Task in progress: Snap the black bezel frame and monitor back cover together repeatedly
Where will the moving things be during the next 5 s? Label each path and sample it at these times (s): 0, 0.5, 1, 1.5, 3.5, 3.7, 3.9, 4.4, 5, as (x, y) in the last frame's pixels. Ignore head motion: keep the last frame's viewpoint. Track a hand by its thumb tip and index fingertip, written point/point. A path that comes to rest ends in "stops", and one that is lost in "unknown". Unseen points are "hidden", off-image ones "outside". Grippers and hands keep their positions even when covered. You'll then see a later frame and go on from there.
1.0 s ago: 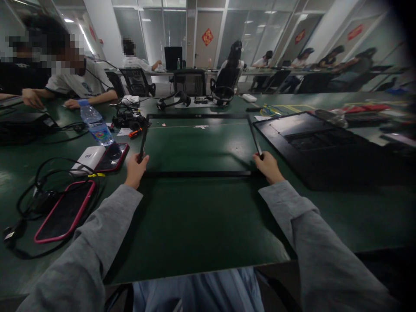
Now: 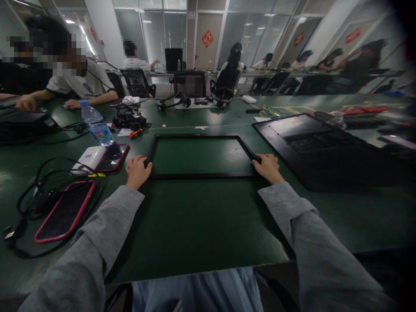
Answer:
black monitor bezel frame: (200, 156) (200, 156) (201, 154) (201, 154) (200, 116) (199, 115) (200, 114) (204, 137) (205, 142)
black monitor back cover: (317, 146) (317, 146) (317, 146) (317, 146) (271, 140) (235, 140) (206, 143) stops
left hand: (150, 163)/(149, 159) (170, 172)/(165, 161) (172, 177)/(167, 163) (172, 177)/(169, 170) (160, 157)/(156, 154) (157, 156)/(153, 153) (157, 157)/(153, 153) (166, 164)/(162, 160) (169, 169)/(170, 163)
right hand: (253, 161)/(254, 157) (257, 162)/(251, 155) (258, 159)/(254, 153) (258, 159)/(254, 153) (277, 170)/(294, 159) (265, 165)/(272, 151) (256, 158)/(254, 148) (262, 146)/(259, 145) (260, 154)/(259, 149)

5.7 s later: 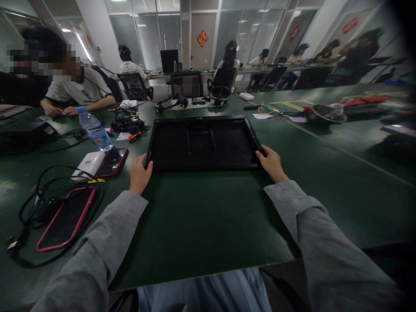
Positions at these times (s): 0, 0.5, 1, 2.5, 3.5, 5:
left hand: (153, 161)/(151, 154) (149, 164)/(148, 155) (147, 161)/(145, 158) (147, 160)/(145, 159) (189, 161)/(186, 151) (152, 150)/(152, 152)
right hand: (257, 152)/(256, 145) (256, 153)/(257, 147) (256, 154)/(257, 147) (257, 150)/(257, 146) (201, 156)/(200, 147) (212, 120)/(220, 112)

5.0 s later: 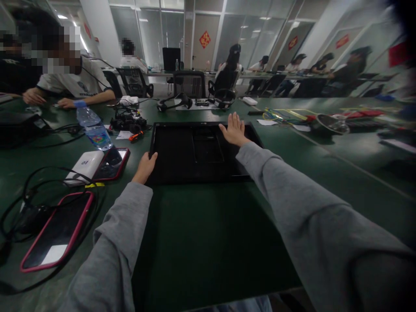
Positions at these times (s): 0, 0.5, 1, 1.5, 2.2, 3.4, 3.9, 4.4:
black monitor bezel frame: (205, 152) (210, 150) (206, 151) (208, 151) (206, 152) hidden (335, 150) hidden
black monitor back cover: (205, 153) (211, 151) (207, 152) (208, 152) (206, 153) hidden (340, 155) (336, 155)
left hand: (156, 153)/(155, 154) (157, 153)/(156, 154) (156, 155)/(155, 154) (154, 166)/(149, 155) (151, 165)/(142, 155) (155, 164)/(146, 155) stops
right hand: (221, 124)/(229, 115) (182, 128)/(183, 120) (261, 147)/(262, 141) (265, 165)/(267, 153) (256, 156)/(256, 147) unknown

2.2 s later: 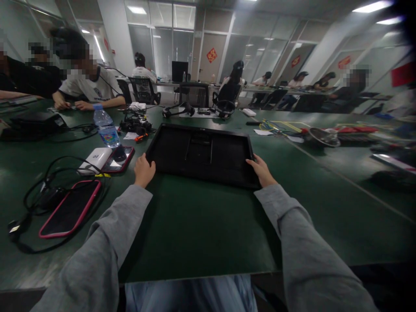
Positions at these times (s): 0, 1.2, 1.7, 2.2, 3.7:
black monitor bezel frame: (202, 154) hidden (320, 159) hidden (203, 144)
black monitor back cover: (202, 155) hidden (317, 161) stops
left hand: (153, 162)/(146, 153) (156, 161)/(148, 154) (156, 162)/(149, 154) (157, 163)/(149, 154) (154, 154)/(152, 160)

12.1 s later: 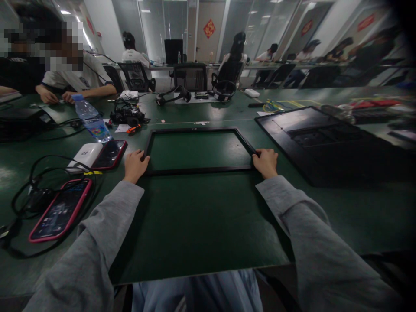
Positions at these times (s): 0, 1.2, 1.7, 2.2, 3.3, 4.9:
black monitor bezel frame: (198, 150) (198, 150) (198, 150) (198, 150) (197, 148) (209, 145)
left hand: (148, 156)/(146, 152) (147, 156)/(145, 152) (147, 156)/(145, 152) (147, 156)/(146, 152) (147, 156)/(145, 153) (170, 164)/(166, 160)
right hand: (254, 156)/(254, 152) (254, 155)/(254, 152) (254, 156)/(255, 152) (254, 155)/(254, 152) (255, 154)/(255, 150) (284, 158)/(280, 153)

